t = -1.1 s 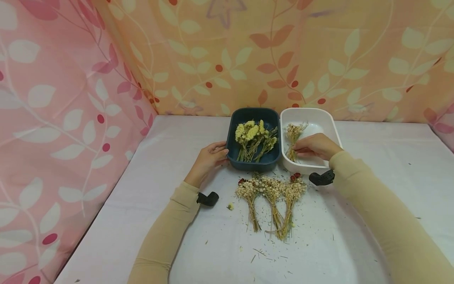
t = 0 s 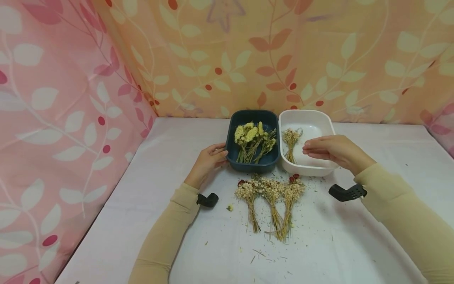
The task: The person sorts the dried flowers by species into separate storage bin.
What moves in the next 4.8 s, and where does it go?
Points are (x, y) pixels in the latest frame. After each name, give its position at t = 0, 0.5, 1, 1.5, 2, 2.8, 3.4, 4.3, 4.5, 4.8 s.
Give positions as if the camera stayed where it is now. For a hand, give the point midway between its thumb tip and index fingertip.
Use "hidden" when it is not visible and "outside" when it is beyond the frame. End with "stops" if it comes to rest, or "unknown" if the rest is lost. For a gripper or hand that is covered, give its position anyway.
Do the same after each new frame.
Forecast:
right hand: (304, 145) (308, 170) (309, 190) (301, 205) (296, 211) (288, 212) (285, 210) (285, 208) (289, 207) (293, 207)

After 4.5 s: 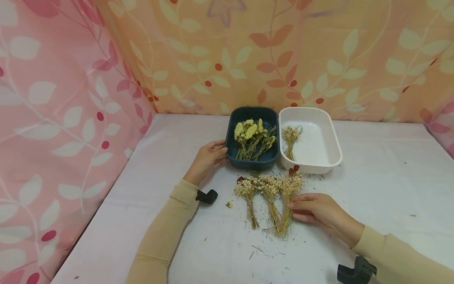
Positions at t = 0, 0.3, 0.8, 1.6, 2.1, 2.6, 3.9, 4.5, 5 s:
cream dried bunch with red buds: (289, 198) (293, 198) (298, 198) (306, 175) (307, 153) (305, 145) (306, 136) (301, 139) (302, 141)
right hand: (288, 204) (292, 204) (297, 206) (307, 183) (309, 160) (306, 150) (305, 140) (301, 144) (300, 147)

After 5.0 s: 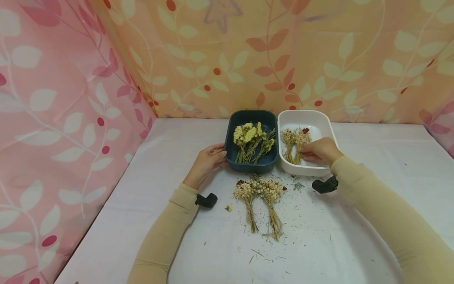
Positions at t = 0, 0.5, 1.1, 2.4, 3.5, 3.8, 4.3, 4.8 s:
right hand: (300, 149) (297, 149) (286, 181) (275, 206) (270, 203) (268, 207) (270, 206) (276, 205)

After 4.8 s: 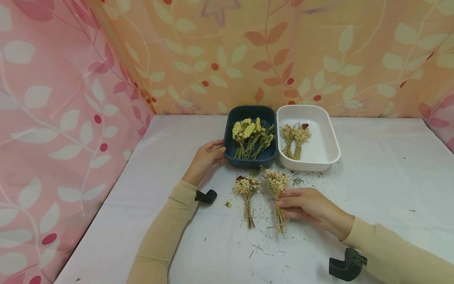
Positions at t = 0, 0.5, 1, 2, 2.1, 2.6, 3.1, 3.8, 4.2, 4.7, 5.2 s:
cream dried bunch with green sprigs: (278, 196) (286, 186) (294, 167) (303, 134) (302, 133) (301, 130) (297, 135) (295, 137) stops
right hand: (276, 201) (284, 193) (292, 173) (303, 138) (302, 137) (302, 132) (297, 137) (298, 139) (299, 138) (290, 154) (275, 184)

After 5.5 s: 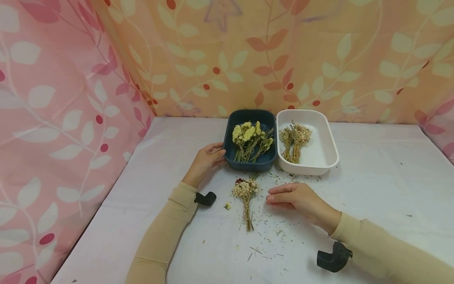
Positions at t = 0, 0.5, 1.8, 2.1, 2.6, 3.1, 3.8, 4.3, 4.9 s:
cream dried bunch with red buds: (246, 200) (246, 200) (242, 199) (241, 198) (244, 199) (249, 203) (269, 188) (283, 168) (294, 147)
right hand: (268, 196) (257, 206) (241, 203) (241, 203) (243, 204) (251, 208) (271, 196) (285, 175) (298, 153)

